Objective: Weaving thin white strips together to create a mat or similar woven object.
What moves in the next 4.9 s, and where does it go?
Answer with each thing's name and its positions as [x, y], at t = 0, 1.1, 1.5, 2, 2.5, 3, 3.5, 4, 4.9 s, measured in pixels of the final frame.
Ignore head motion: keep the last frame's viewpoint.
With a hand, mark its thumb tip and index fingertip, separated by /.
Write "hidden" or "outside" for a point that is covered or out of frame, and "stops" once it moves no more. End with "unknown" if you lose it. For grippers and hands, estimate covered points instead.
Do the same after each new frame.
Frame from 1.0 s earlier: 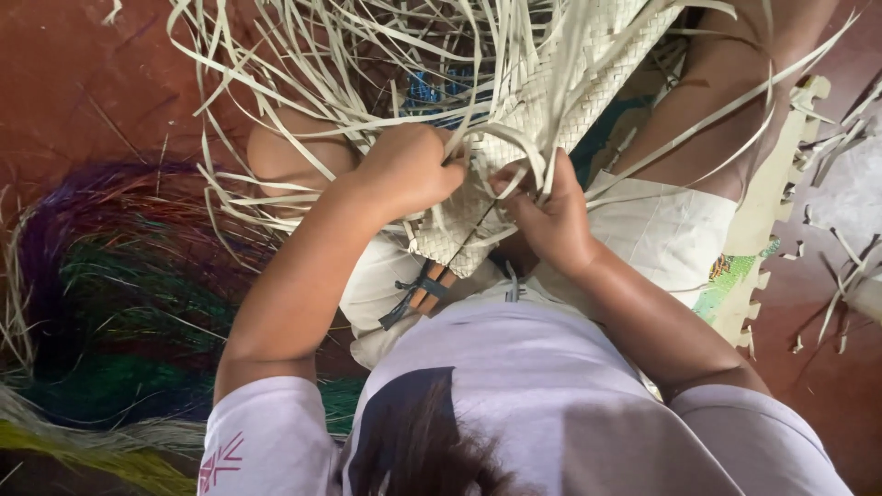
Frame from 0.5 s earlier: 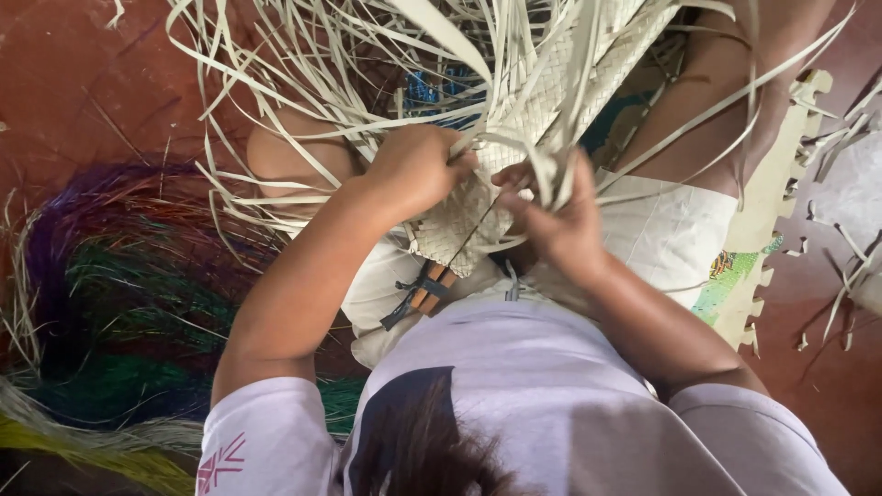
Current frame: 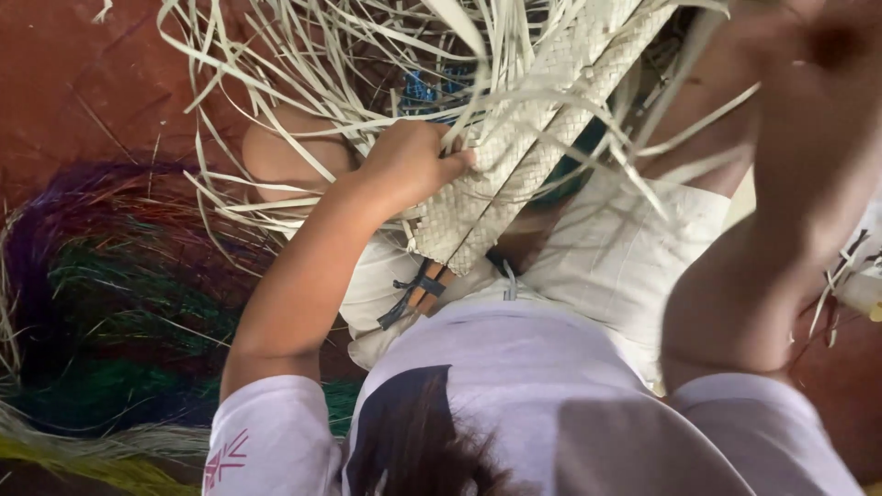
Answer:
white woven mat with loose strips: [526, 124] [527, 126] [517, 124] [525, 115] [522, 108] [520, 96] [518, 94] [520, 118] [541, 96]
left hand: [473, 156]/[458, 175] [400, 17]/[382, 45] [444, 186]/[409, 197] [430, 169]/[424, 167] [404, 165]/[403, 162] [388, 141]/[372, 144] [478, 215]/[476, 187] [481, 222]/[475, 191] [419, 187]/[414, 175]
right hand: [760, 62]/[728, 83] [649, 298]/[639, 269] [498, 175]/[501, 163] [473, 181]/[477, 167] [483, 152]/[473, 146] [467, 160]/[462, 155] [464, 154]/[476, 166] [429, 233]/[423, 236] [480, 144]/[471, 130]

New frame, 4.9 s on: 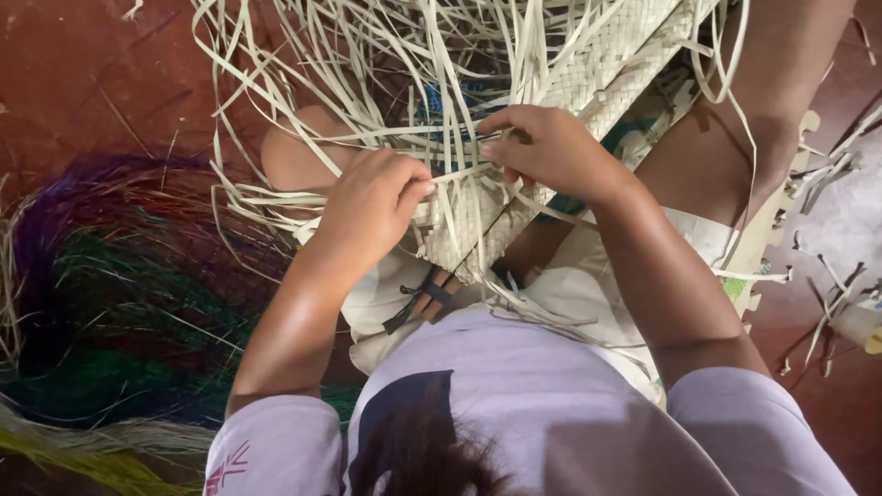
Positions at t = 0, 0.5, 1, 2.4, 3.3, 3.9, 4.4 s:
white woven mat with loose strips: [554, 107] [550, 100] [562, 100] [529, 111] [528, 131] stops
right hand: [492, 150]/[484, 137] [472, 151]/[474, 140] [459, 165]/[458, 153] [422, 174]/[430, 169] [444, 229]/[427, 217] [438, 228]/[451, 232] [455, 146]/[440, 153]

